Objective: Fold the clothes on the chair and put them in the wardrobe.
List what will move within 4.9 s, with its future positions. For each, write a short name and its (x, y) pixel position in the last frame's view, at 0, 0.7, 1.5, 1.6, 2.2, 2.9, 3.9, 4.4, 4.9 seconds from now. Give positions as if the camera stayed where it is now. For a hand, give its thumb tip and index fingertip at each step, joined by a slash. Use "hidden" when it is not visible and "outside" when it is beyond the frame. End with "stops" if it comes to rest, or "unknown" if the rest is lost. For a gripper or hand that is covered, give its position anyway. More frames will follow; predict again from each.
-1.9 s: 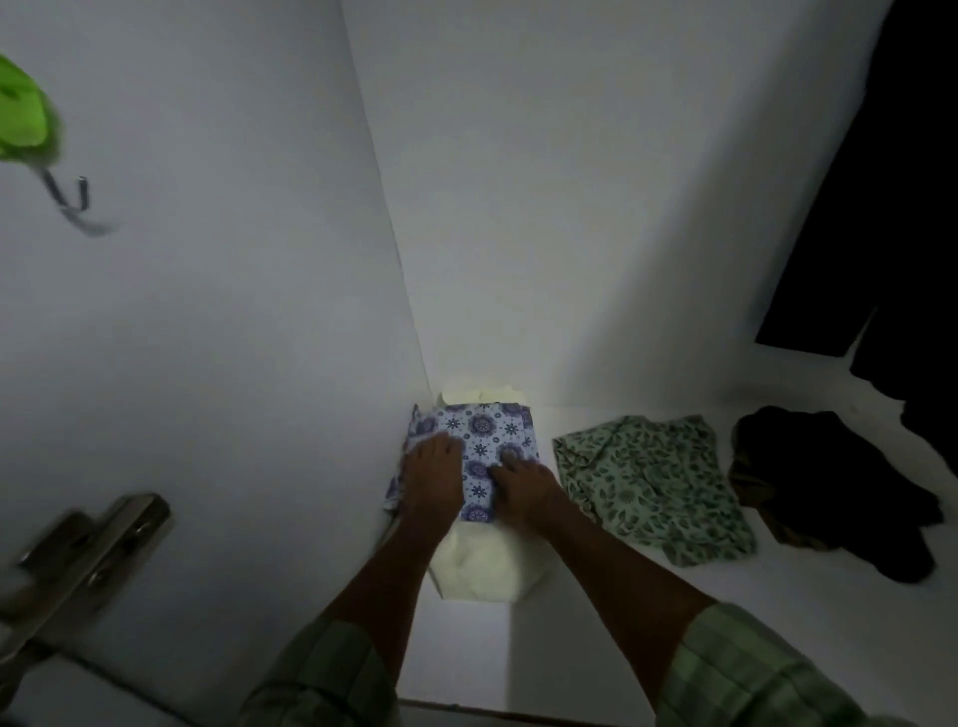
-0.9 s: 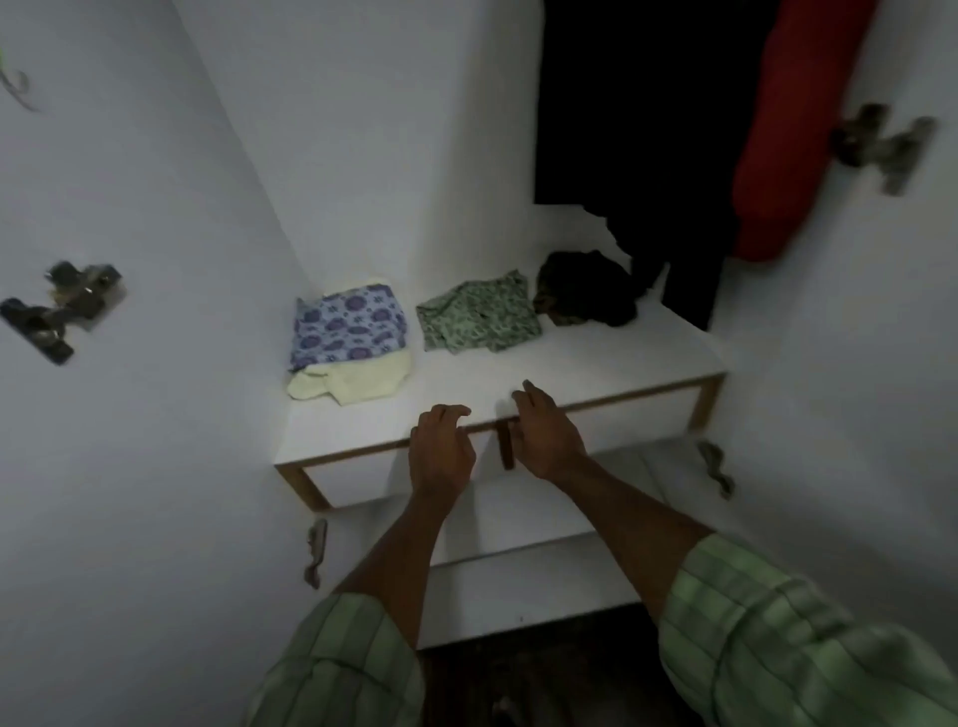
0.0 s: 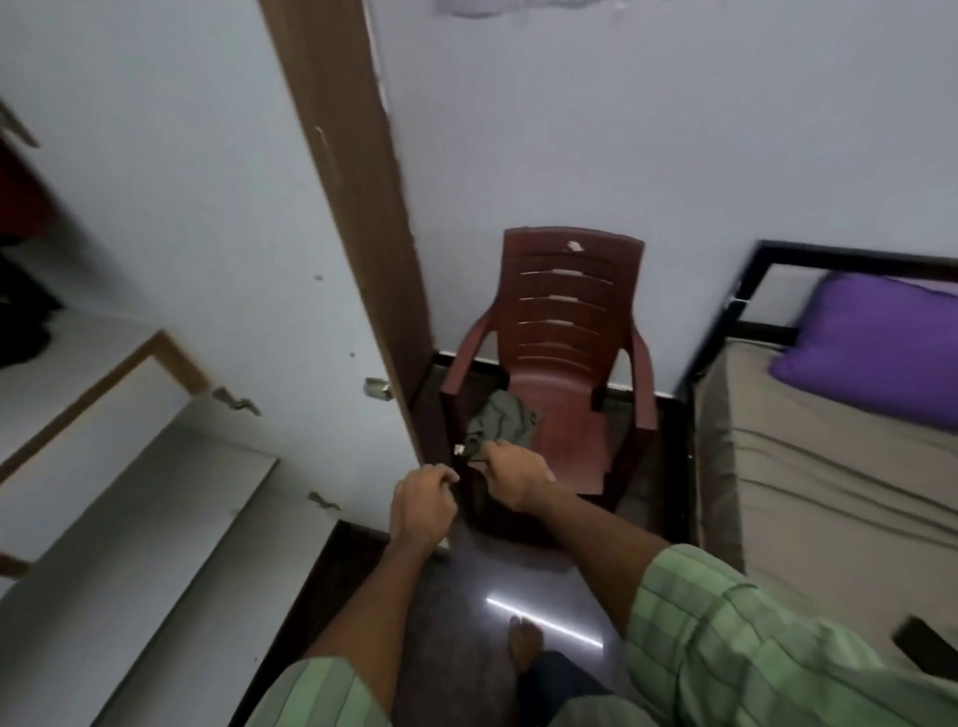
olive green garment: (501, 423) (501, 423) (507, 428) (508, 429) (477, 493) outside outside outside outside
left hand: (440, 489)/(454, 481) (498, 404)/(491, 400) (504, 448)/(489, 446) (513, 447)/(504, 446) (459, 491)/(466, 469) outside outside outside outside
right hand: (486, 467)/(489, 462) (522, 401)/(523, 396) (525, 423)/(525, 423) (528, 424)/(527, 423) (475, 491)/(455, 427) (29, 603)/(39, 585) outside outside outside

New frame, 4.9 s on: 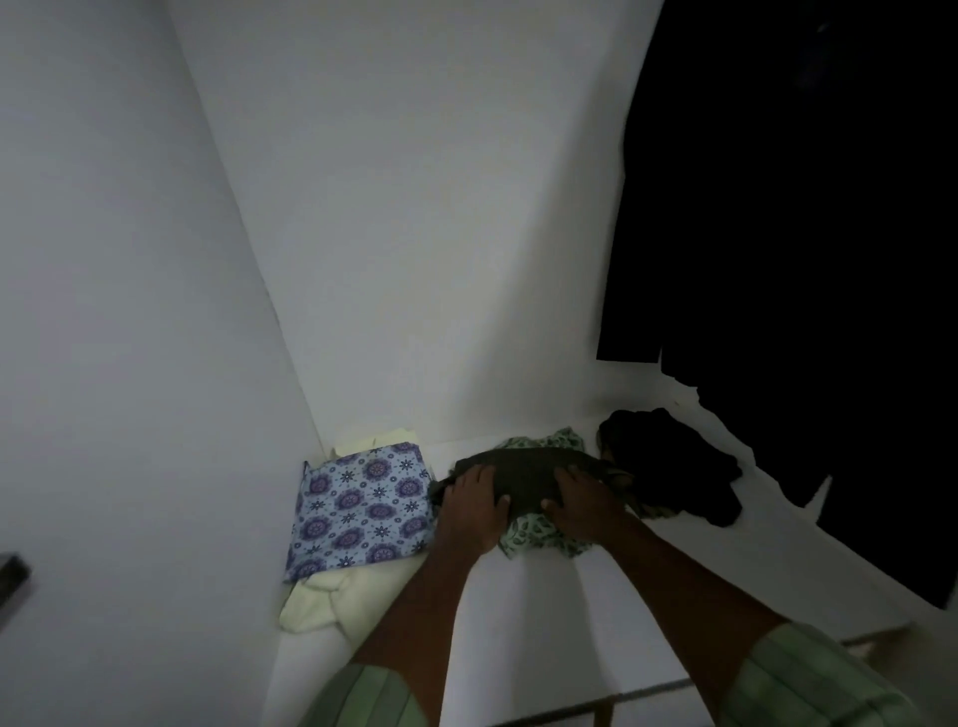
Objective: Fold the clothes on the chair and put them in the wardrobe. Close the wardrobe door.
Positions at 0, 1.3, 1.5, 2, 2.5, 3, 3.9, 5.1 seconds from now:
olive green garment: (524, 475) outside stops
right hand: (545, 498)/(563, 465) outside unknown

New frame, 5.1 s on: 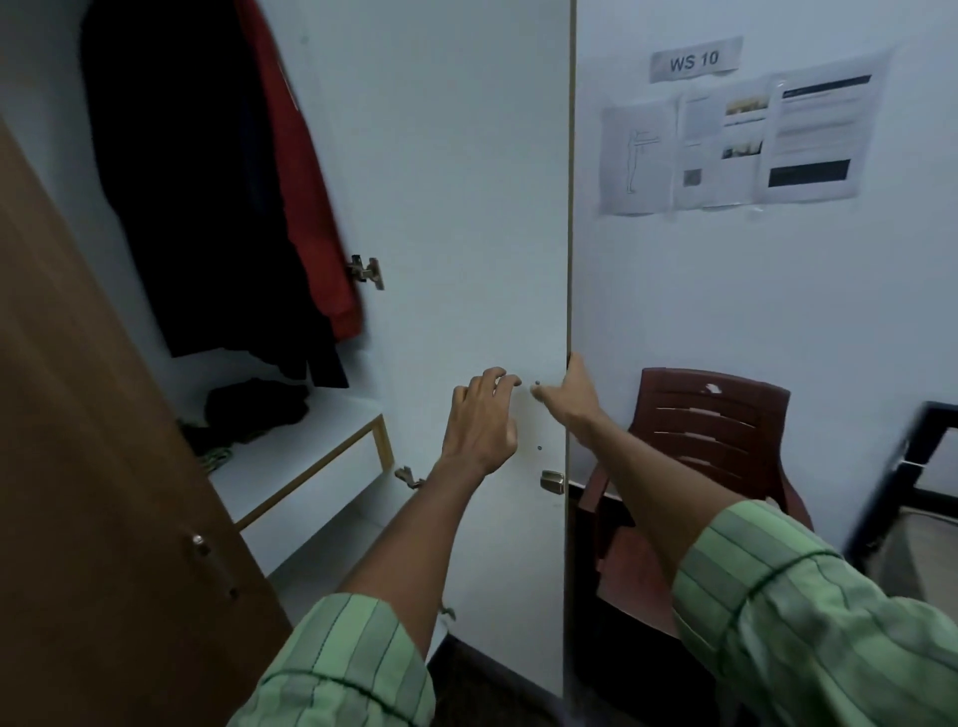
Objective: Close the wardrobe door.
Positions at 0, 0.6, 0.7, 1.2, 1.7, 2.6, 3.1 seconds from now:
wooden wardrobe door: (90, 510) (90, 510) (90, 510) (90, 510) outside outside outside
wooden wardrobe door with lock: (472, 322) (426, 336) (416, 344) (312, 356) (302, 348) (304, 367) (311, 372)
left hand: (505, 425)/(512, 385) (475, 431)/(452, 402) (447, 436)/(418, 412) (226, 490)/(219, 475) (208, 505)/(217, 503) (233, 572)/(212, 554) (236, 582)/(214, 558)
right hand: (535, 389)/(553, 363) (483, 377)/(488, 417) (444, 390)/(451, 432) (276, 444)/(290, 470) (245, 461)/(267, 456) (260, 495)/(271, 475) (254, 494)/(265, 466)

